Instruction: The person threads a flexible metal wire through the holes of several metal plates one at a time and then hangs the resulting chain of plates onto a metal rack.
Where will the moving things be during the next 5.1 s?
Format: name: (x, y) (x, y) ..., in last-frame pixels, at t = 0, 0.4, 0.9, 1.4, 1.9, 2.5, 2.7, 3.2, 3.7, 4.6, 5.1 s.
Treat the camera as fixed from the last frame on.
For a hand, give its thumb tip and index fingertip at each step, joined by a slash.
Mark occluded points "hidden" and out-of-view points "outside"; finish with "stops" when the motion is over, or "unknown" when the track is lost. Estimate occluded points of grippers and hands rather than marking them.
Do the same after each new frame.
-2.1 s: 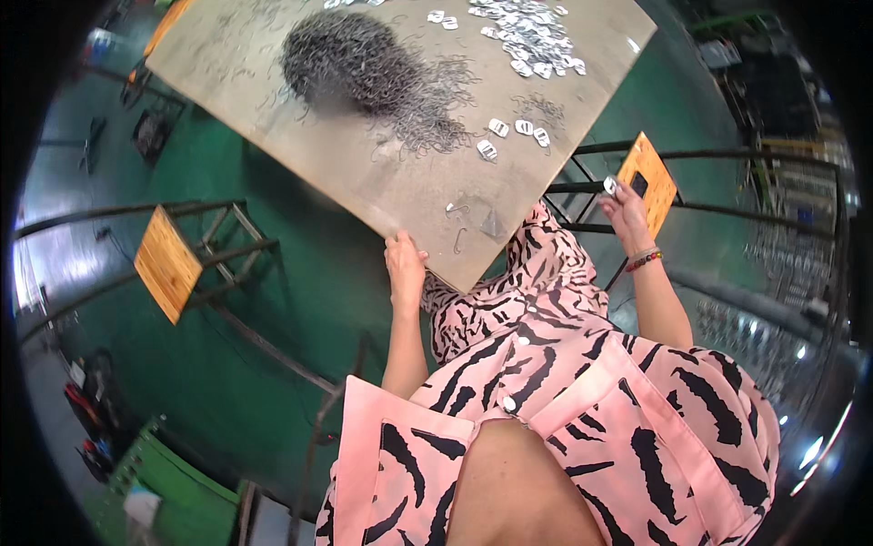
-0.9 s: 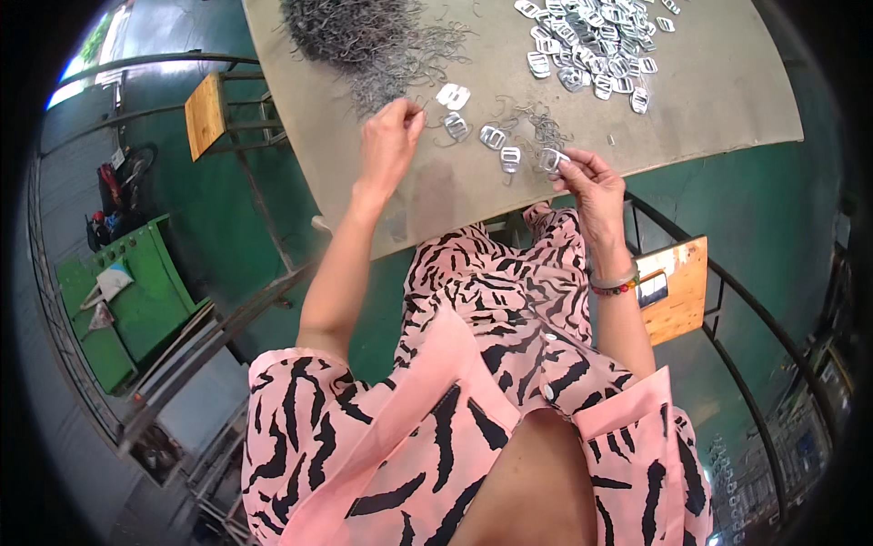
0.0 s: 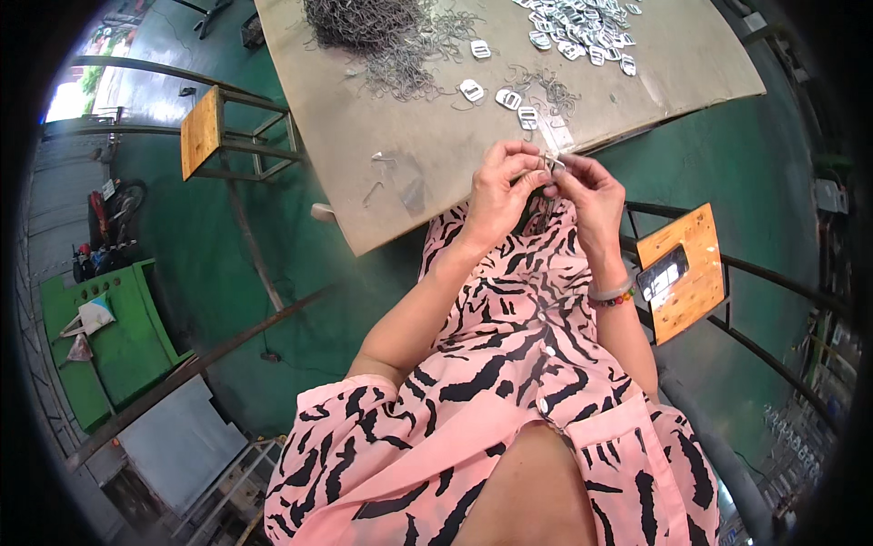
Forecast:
chain of metal plates and wire hooks: (550, 164) (534, 171) (524, 194) (526, 152) (561, 148) (601, 156) (607, 157) (602, 162) (625, 157) (632, 149) (636, 144)
slotted silver metal plate: (528, 117) (528, 117) (518, 113) (530, 95) (564, 135) (610, 143) (615, 152) (606, 160) hidden hidden hidden
slotted silver metal plate: hidden hidden hidden hidden hidden hidden hidden hidden hidden (642, 92) (637, 140)
left hand: (545, 175)/(543, 167) (531, 160)/(528, 151) (516, 188)/(514, 184) (522, 146)/(520, 142) (555, 158)/(553, 154) (522, 97)/(520, 95) (520, 99)/(519, 97) (559, 91)/(562, 81) (615, 157)/(616, 146) (631, 156)/(628, 150) (629, 157)/(627, 150)
right hand: (559, 171)/(559, 159) (546, 172)/(544, 166) (522, 114)/(532, 113) (534, 91)/(530, 87) (580, 143)/(578, 131) (621, 152)/(622, 141) (624, 161)/(626, 148) (616, 167)/(620, 154) (628, 161)/(630, 155) (641, 87)/(639, 75) (645, 149)/(648, 131)

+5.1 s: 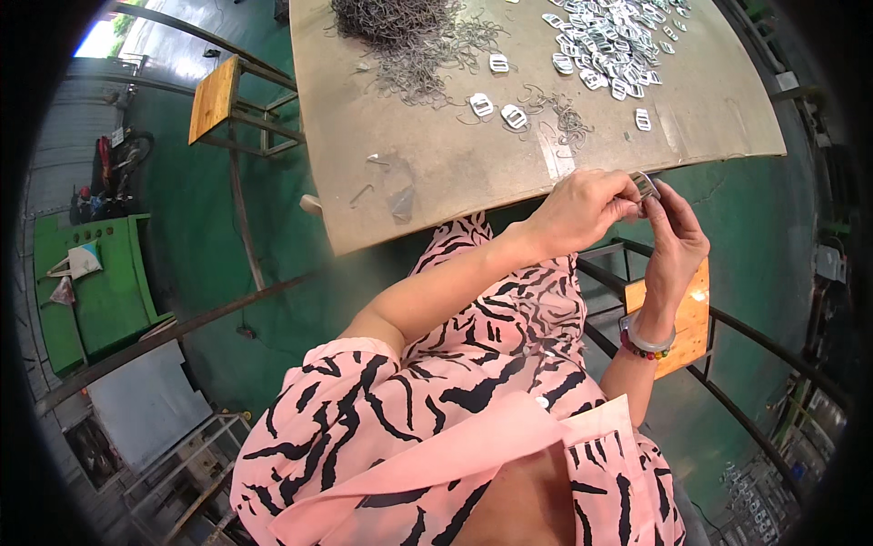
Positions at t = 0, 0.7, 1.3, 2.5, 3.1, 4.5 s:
chain of metal plates and wire hooks: (641, 191) (609, 212) (612, 211) (638, 188) (614, 205) hidden
slotted silver metal plate: (644, 187) (618, 204) hidden hidden hidden hidden
slotted silver metal plate: (642, 120) (642, 120) (642, 120) (641, 184) (635, 195) hidden
left hand: (631, 204)/(630, 197) (465, 127)/(467, 119) (603, 208)/(606, 199) (617, 204)/(620, 193) (489, 113)/(484, 111) (586, 225)/(584, 219)
right hand: (650, 198)/(657, 179) (628, 215)/(632, 198) (610, 215)/(619, 208) (652, 197)/(660, 182) (647, 207)/(655, 194) (536, 111)/(516, 97)

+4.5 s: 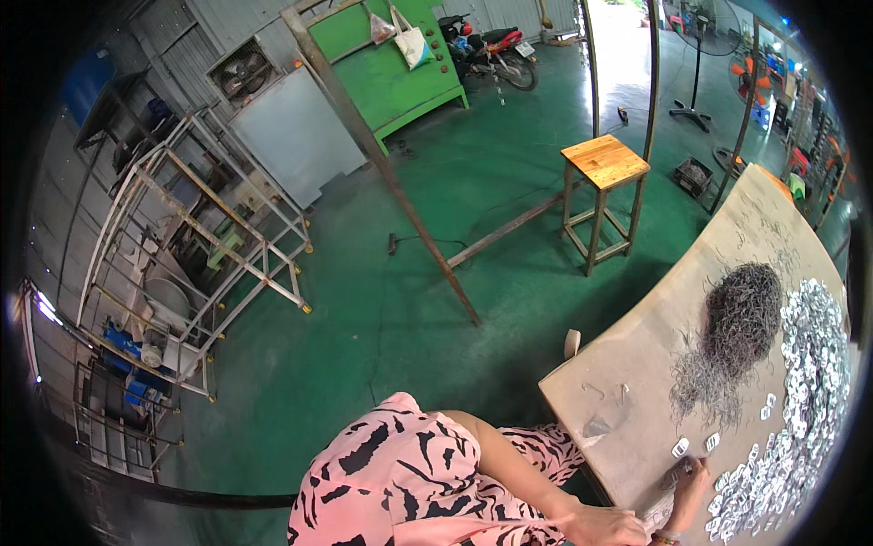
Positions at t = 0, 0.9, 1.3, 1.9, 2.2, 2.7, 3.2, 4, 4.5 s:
chain of metal plates and wire hooks: hidden outside outside outside outside outside outside (654, 545) outside
slotted silver metal plate: (686, 467) (666, 545) outside outside outside hidden hidden hidden hidden
slotted silver metal plate: (681, 448) (681, 448) (681, 448) (681, 448) (681, 448) (681, 448) (682, 439) (659, 545) outside
left hand: outside outside outside (669, 467)/(669, 464) (655, 531)/(659, 528) outside (620, 534)/(627, 530) (639, 545)/(645, 541) (718, 444)/(722, 439)
right hand: (682, 475)/(689, 456) outside outside outside outside outside (682, 441)/(695, 422) outside outside

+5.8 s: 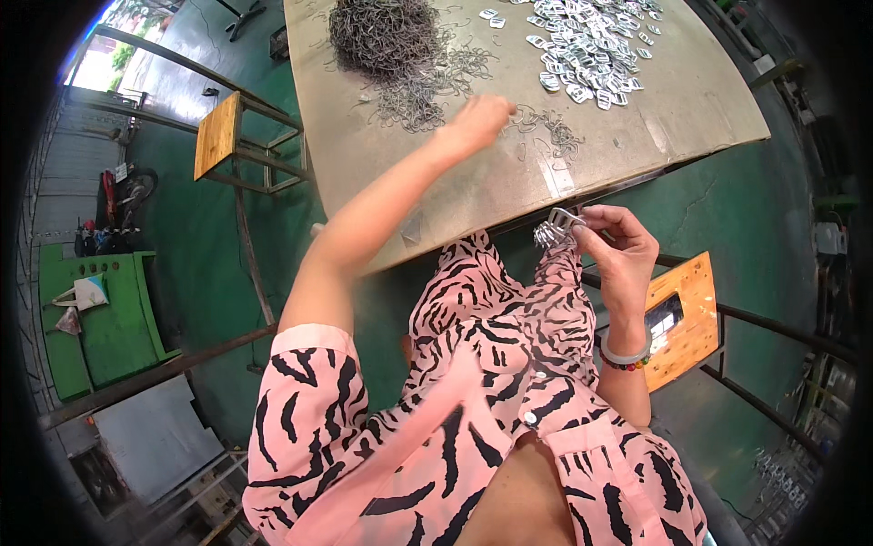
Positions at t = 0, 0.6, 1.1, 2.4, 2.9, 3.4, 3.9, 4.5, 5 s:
chain of metal plates and wire hooks: (557, 228) (558, 226) (580, 208) (556, 186) (551, 212) (566, 220) (575, 216) hidden hidden
slotted silver metal plate: hidden (483, 141) (483, 141) (560, 177) (578, 202) (582, 213) hidden hidden hidden
slotted silver metal plate: hidden hidden hidden hidden hidden hidden hidden (626, 111) (620, 144)
left hand: (502, 122)/(510, 119) (573, 202)/(571, 195) (573, 213)/(568, 201) (549, 206)/(547, 194) (441, 115)/(441, 107) (428, 79)/(426, 74) (585, 219)/(581, 210) (597, 223)/(597, 215) (601, 221)/(603, 211)
right hand: (580, 227)/(587, 211) (584, 218)/(587, 209) (590, 214)/(593, 207) (571, 192)/(571, 173) (592, 214)/(599, 199) (595, 220)/(603, 208) (600, 219)/(604, 209) (620, 110)/(632, 123) (628, 151)/(629, 145)

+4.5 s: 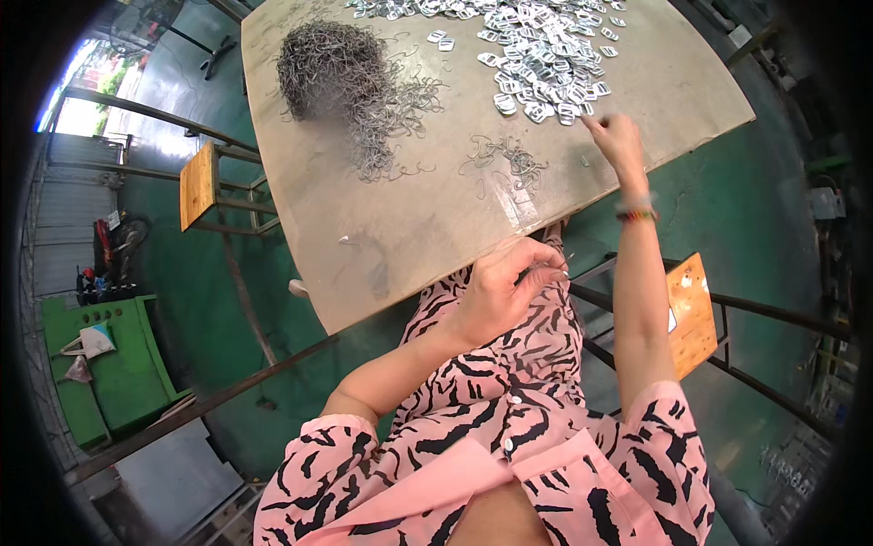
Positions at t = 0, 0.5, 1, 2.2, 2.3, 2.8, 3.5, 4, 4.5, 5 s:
chain of metal plates and wire hooks: hidden hidden (556, 246) (563, 243) (565, 247) (588, 240) (548, 262) (550, 262) (586, 233) (538, 271)
slotted silver metal plate: (589, 119) (579, 166) (564, 237) (593, 220) (593, 226) hidden hidden hidden hidden hidden
slotted silver metal plate: hidden hidden hidden hidden hidden hidden hidden (608, 107) (594, 220) (581, 248)
left hand: (553, 268)/(552, 260) (554, 269)/(554, 260) (544, 271)/(540, 254) (356, 144)/(353, 138) (349, 140)/(347, 137) (578, 255)/(578, 243) (576, 265)/(574, 254) (575, 252)/(579, 243) (582, 252)/(577, 240) (397, 167)/(395, 168)
right hand: (582, 120)/(598, 130) (588, 174)/(590, 165) (576, 251)/(580, 230) (603, 230)/(609, 211) (605, 233)/(610, 214) (596, 250)/(599, 237) (593, 103)/(605, 126) (606, 112)/(605, 100) (608, 235)/(614, 208) (598, 256)/(605, 242)

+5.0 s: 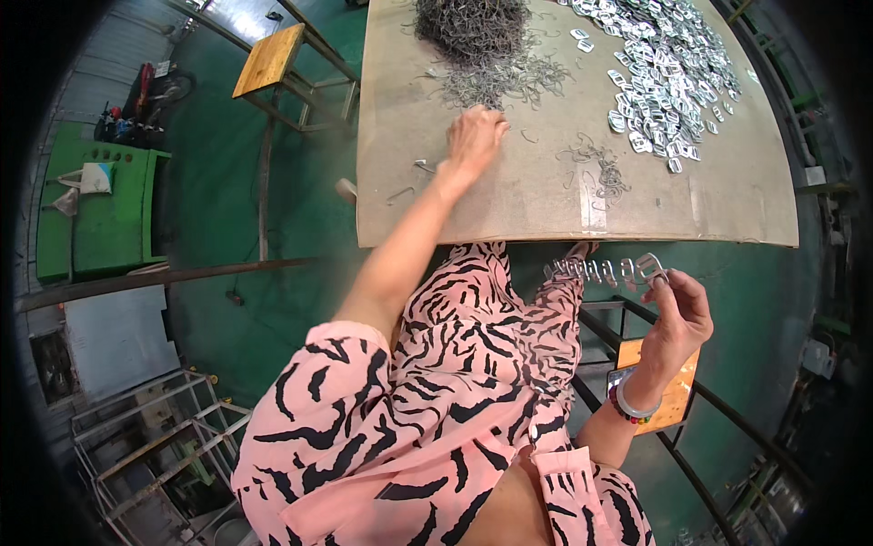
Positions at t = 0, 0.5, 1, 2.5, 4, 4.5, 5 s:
chain of metal plates and wire hooks: (607, 270) (620, 255) (642, 263) (668, 245) (627, 256) (648, 260) (630, 262)
slotted silver metal plate: (651, 268) (647, 245) hidden hidden hidden hidden hidden
left hand: (505, 124)/(501, 123) (486, 123)/(491, 119) (652, 261)/(657, 248) (655, 260)/(658, 253) (635, 267)/(638, 258) (638, 260)/(646, 252) (621, 259)/(628, 252)
right hand: (660, 280)/(671, 271) (660, 260)/(664, 247) (661, 266)/(666, 255) (675, 253)/(684, 237) (651, 269)/(657, 258) (650, 267)/(654, 261) (660, 171)/(658, 167)

